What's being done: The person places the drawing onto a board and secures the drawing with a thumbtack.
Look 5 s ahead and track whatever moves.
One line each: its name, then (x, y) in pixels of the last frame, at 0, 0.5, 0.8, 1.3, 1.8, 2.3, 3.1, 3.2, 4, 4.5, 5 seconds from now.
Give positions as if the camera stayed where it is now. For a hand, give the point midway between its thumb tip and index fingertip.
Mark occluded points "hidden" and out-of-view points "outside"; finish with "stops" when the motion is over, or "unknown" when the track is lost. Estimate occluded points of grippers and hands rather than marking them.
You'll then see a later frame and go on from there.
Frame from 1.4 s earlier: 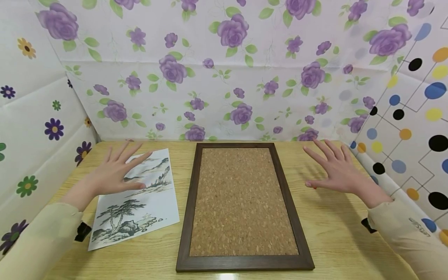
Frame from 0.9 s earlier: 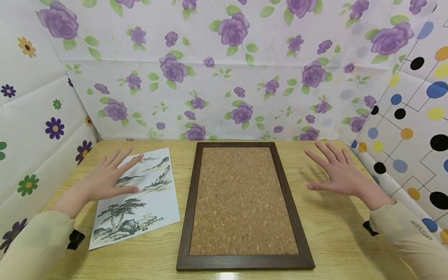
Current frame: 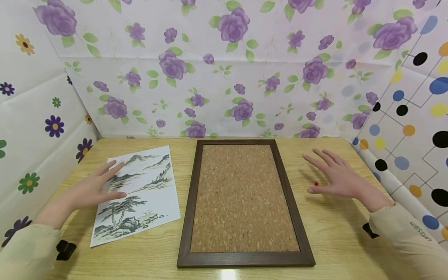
landscape drawing on white paper: (139, 191) (139, 191) (139, 191) (139, 192) (138, 192) (139, 191) (138, 192) (138, 191) (141, 191) (142, 188) (147, 178)
left hand: (126, 176) (114, 183) (113, 184) (112, 186) (110, 188) (112, 198) (106, 191) (106, 191) (108, 188) (110, 184) (113, 177)
right hand: (302, 172) (302, 175) (303, 177) (304, 180) (306, 182) (307, 184) stops

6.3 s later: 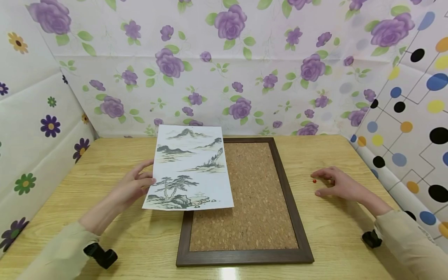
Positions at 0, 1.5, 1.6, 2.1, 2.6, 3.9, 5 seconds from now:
landscape drawing on white paper: (190, 166) (225, 182) (226, 182) (230, 184) (232, 184) (239, 186) (242, 190)
left hand: (156, 168) (188, 176) (190, 176) (195, 178) (196, 178) (204, 180) (205, 185)

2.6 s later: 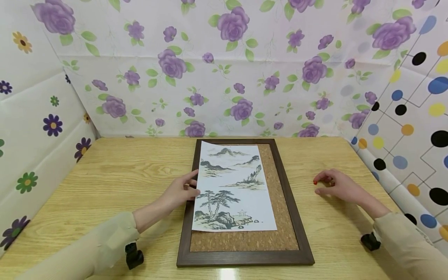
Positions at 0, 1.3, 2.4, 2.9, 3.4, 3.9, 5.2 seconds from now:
landscape drawing on white paper: (233, 184) (240, 187) (243, 191) stops
small red thumbtack: (315, 183) (315, 183) (315, 183) (315, 184) (308, 174) (289, 162) (247, 142)
left hand: (198, 179) (205, 181) (206, 186) (206, 187) (206, 187) (206, 190) (205, 191)
right hand: (309, 185) (309, 183) (310, 183) (310, 183) (303, 174) (284, 162) (244, 143)

